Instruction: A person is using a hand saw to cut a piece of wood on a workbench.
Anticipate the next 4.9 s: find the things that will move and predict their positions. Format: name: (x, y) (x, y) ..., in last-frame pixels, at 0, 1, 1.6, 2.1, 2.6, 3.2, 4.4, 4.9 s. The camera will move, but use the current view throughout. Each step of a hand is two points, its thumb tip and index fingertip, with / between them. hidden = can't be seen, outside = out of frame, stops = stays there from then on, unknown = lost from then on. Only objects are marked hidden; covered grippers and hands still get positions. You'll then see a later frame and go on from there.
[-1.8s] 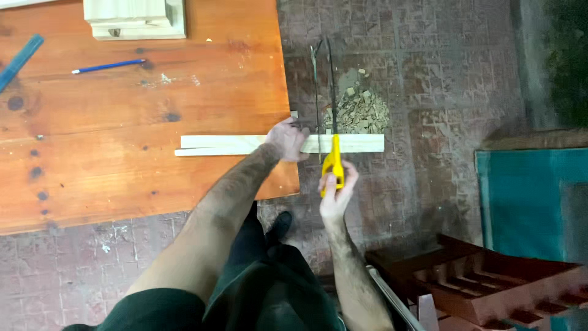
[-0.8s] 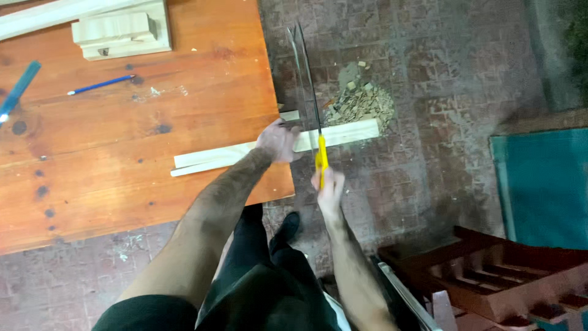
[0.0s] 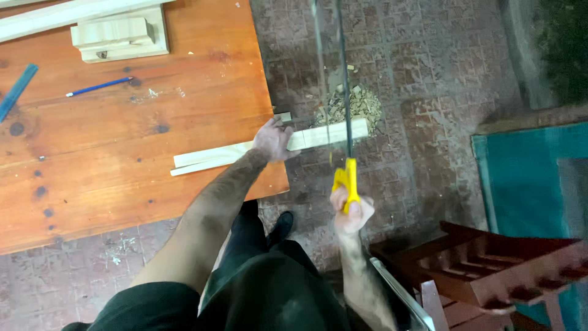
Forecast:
hacksaw with yellow handle: (340, 115) (333, 139) (335, 141) (338, 141) (334, 139) (328, 139) (297, 107) (295, 116)
pale wooden slat with split end: (271, 146) (253, 143) (257, 139) stops
left hand: (299, 154)/(287, 136) (274, 138)/(274, 141) (280, 140)/(278, 126) (274, 133)/(270, 130) (275, 135)/(270, 131) (273, 138)/(272, 135) (285, 144)/(280, 122) (283, 144)/(279, 122)
right hand: (357, 202)/(340, 210) (357, 199)/(350, 216) (358, 195)/(350, 214) (360, 192)/(350, 209) (355, 193)/(346, 211) (350, 194)/(342, 213) (313, 161)/(304, 175) (307, 183)/(298, 193)

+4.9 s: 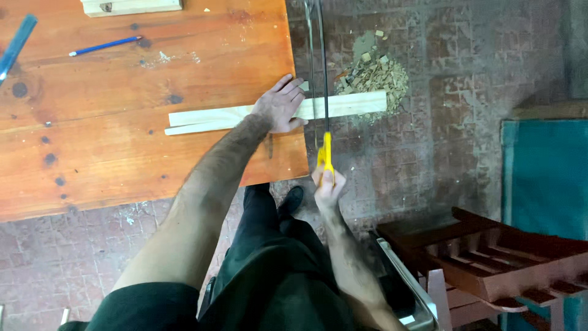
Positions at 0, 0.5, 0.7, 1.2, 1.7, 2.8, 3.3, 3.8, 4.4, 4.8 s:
hacksaw with yellow handle: (321, 94) (319, 98) (319, 80) (316, 67) (319, 87) (319, 83) (317, 69) (322, 90) (321, 105) (316, 104)
right hand: (328, 170)/(317, 179) (331, 171)/(318, 189) (331, 151)/(319, 170) (328, 133)/(317, 155) (331, 149)/(321, 166) (333, 143)/(321, 153) (329, 119)/(318, 140) (330, 148)/(335, 155) (328, 157)/(320, 176) (323, 154)/(329, 153)

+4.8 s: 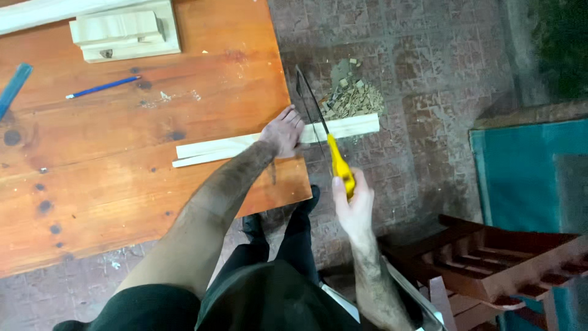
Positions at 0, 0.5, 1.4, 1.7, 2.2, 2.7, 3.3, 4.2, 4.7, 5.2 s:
hacksaw with yellow handle: (325, 133) (311, 104) (316, 119) (321, 125) (308, 102) (328, 137) (310, 104) (326, 138) (313, 109) (318, 109)
right hand: (337, 178)/(341, 177) (322, 121)/(331, 123) (324, 129)/(332, 132) (337, 138)/(339, 148) (315, 106)/(318, 110) (352, 157)/(349, 167) (316, 119)/(319, 122) (341, 165)/(340, 172) (324, 127)/(323, 138) (324, 149)/(327, 161)

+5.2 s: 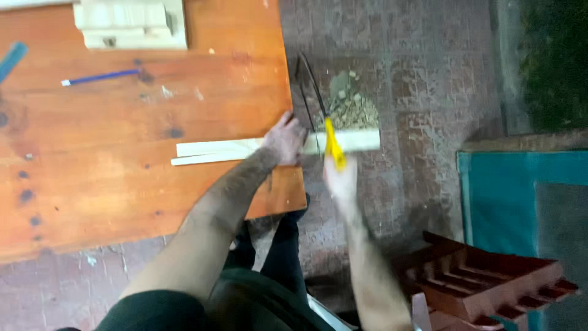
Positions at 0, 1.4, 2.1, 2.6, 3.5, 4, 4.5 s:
hacksaw with yellow handle: (322, 118) (362, 156) (353, 154) (327, 144) (323, 156) (325, 133) (328, 129)
left hand: (305, 152)/(300, 138) (308, 156)/(300, 135) (312, 170)/(304, 144) stops
right hand: (325, 158)/(327, 171) (399, 222)/(378, 240) (367, 205)/(354, 224) (340, 198)/(326, 215) (338, 220)/(320, 233) (337, 191)/(321, 208) (335, 197)/(319, 207)

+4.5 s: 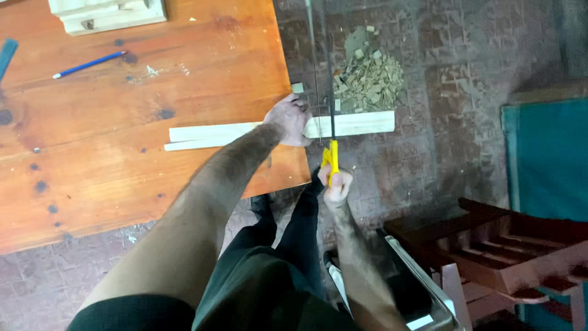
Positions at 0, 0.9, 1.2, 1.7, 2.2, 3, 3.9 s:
hacksaw with yellow handle: (326, 97) (324, 112) (329, 146) (328, 142) (327, 132) (333, 124) (334, 117)
left hand: (312, 142)/(305, 120) (317, 137)/(301, 121) (315, 133)/(303, 117) (314, 136)/(299, 119) (313, 130)/(301, 115) (313, 132)/(303, 117) (316, 147)/(304, 136)
right hand: (338, 173)/(323, 185) (340, 183)/(329, 195) (343, 218)/(332, 222) (343, 214)/(334, 224) (335, 201)/(333, 208) (348, 189)/(337, 204) (352, 174)/(340, 194)

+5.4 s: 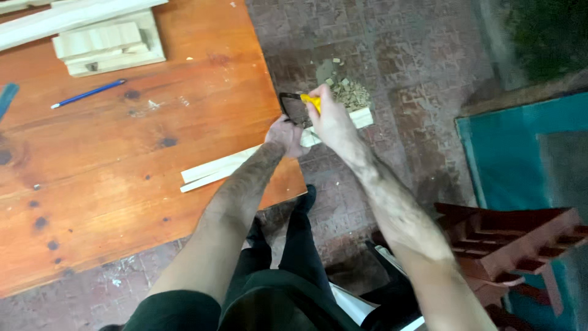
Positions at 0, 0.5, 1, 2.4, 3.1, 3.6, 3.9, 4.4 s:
hacksaw with yellow handle: (300, 104) (312, 116) (316, 120) (325, 121) (308, 101) (303, 102) (334, 65) (394, 88)
left hand: (312, 147)/(297, 136) (308, 146)/(295, 138) (309, 150)/(297, 139) (311, 150)/(294, 140) (300, 145)/(292, 142) (305, 139)/(294, 137) (310, 152)/(296, 138) (304, 144)/(299, 137)
right hand: (309, 104)/(313, 96) (328, 125)/(333, 113) (331, 142)/(337, 127) (340, 150)/(346, 134) (320, 124)/(326, 113) (316, 123)/(320, 112) (352, 93)/(359, 80) (410, 128)/(402, 149)

